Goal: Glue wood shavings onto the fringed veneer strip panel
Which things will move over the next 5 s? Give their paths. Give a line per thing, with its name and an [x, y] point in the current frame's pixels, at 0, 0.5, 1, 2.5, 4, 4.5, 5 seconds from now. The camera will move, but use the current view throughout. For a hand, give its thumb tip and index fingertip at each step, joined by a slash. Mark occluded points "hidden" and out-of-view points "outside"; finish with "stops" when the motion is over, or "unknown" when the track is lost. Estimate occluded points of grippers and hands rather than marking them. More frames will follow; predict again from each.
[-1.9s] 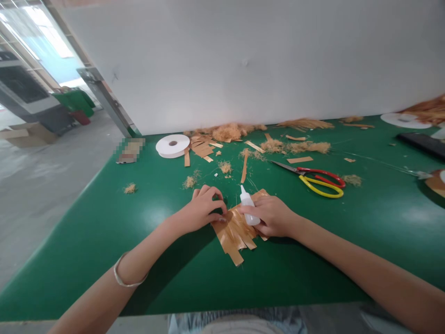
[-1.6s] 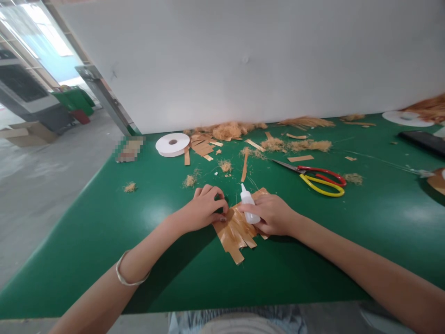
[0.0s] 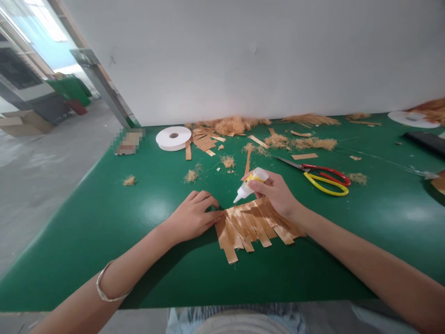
small white glue bottle with yellow label: [252, 184] [238, 192] [237, 194] [233, 198] [253, 188] [244, 182] [238, 192]
fringed tan veneer strip panel: [255, 224] [248, 228] stops
right hand: [247, 181]/[245, 184] [232, 190]/[237, 196] [231, 193]/[237, 199] [223, 204]/[240, 206] [249, 174]/[248, 176] [249, 176]/[246, 179] [237, 185]/[235, 185]

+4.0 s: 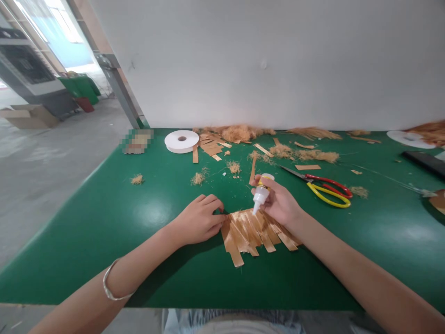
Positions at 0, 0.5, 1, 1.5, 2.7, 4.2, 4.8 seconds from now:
small white glue bottle with yellow label: [262, 192] [255, 186] [247, 194] [246, 195] [246, 195] [256, 189] [255, 189]
right hand: [260, 178]/[257, 180] [261, 179]/[256, 183] [248, 187]/[244, 188] [246, 188]/[243, 189] [241, 194]/[242, 193] [258, 178]/[255, 181] [258, 178]/[256, 182]

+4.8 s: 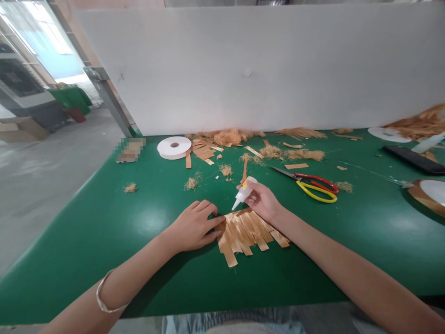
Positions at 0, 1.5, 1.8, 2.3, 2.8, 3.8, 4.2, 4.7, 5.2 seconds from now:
small white glue bottle with yellow label: [245, 191] [248, 179] [248, 187] [230, 203] [226, 203] [222, 204] [222, 204] [220, 206] [239, 192]
left hand: [219, 231]/[225, 220] [219, 224]/[210, 227] [223, 231]/[204, 232] [225, 245]/[209, 239] [224, 241]/[211, 238] [225, 245]/[213, 240] [225, 246]/[212, 241] [224, 246]/[213, 240] [215, 222]/[213, 216]
right hand: [246, 181]/[246, 184] [250, 180]/[242, 176] [243, 188]/[236, 180] [222, 214]/[219, 206] [223, 211]/[220, 204] [220, 213]/[220, 210] [219, 213]/[216, 210] [220, 212]/[217, 204] [233, 196]/[234, 197]

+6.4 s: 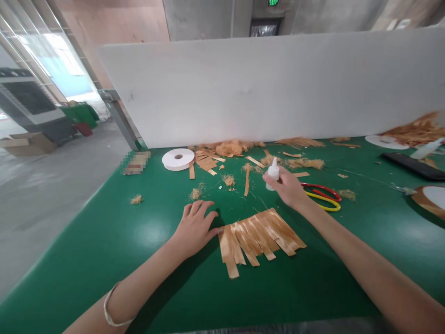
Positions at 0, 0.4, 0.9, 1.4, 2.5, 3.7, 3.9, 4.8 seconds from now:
small white glue bottle with yellow label: [273, 174] [286, 176] [287, 180] stops
left hand: [219, 227]/[217, 216] [233, 258]/[228, 222] [230, 260]/[230, 222] [228, 263]/[223, 241] [230, 239]/[226, 211] [219, 232]/[223, 220] [219, 233]/[226, 222] [220, 234]/[226, 225]
right hand: [264, 176]/[267, 180] [279, 180]/[287, 185] [299, 193]/[307, 194] [233, 265]/[237, 256] [228, 230]/[229, 236] [233, 267]/[235, 258] [231, 254]/[233, 254] [228, 244]/[233, 246]

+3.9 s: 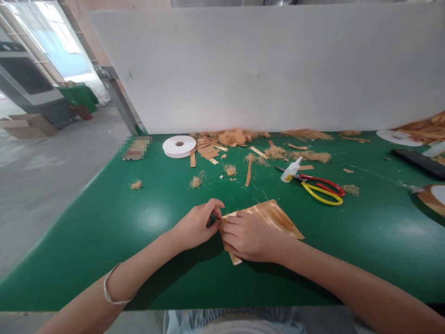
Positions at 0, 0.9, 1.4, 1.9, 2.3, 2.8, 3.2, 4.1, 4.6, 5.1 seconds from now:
fringed tan veneer strip panel: [259, 227] [259, 227] [257, 227] [252, 231] stops
left hand: [217, 221]/[225, 210] [218, 222]/[224, 214] [225, 229]/[226, 211] [228, 225]/[223, 210] [228, 225]/[223, 211] [228, 227]/[224, 212] [228, 226]/[224, 212] stops
right hand: [228, 241]/[230, 242] [226, 231]/[230, 234] [227, 223]/[228, 228] [235, 215]/[235, 219] [238, 217]/[237, 219] [241, 217]/[239, 222] [248, 198]/[245, 201] [238, 215]/[238, 220] [238, 212]/[240, 219] [246, 202]/[236, 198]

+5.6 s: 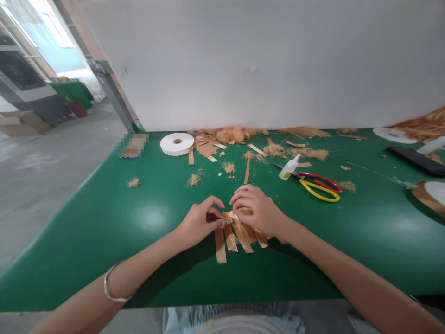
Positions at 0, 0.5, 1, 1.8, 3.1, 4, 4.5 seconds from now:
right hand: [235, 211]/[236, 217] [244, 193]/[247, 198] [262, 172]/[240, 193] [259, 177]/[247, 164] [253, 200]/[250, 160] [280, 170]/[244, 169] [247, 206]/[238, 183]

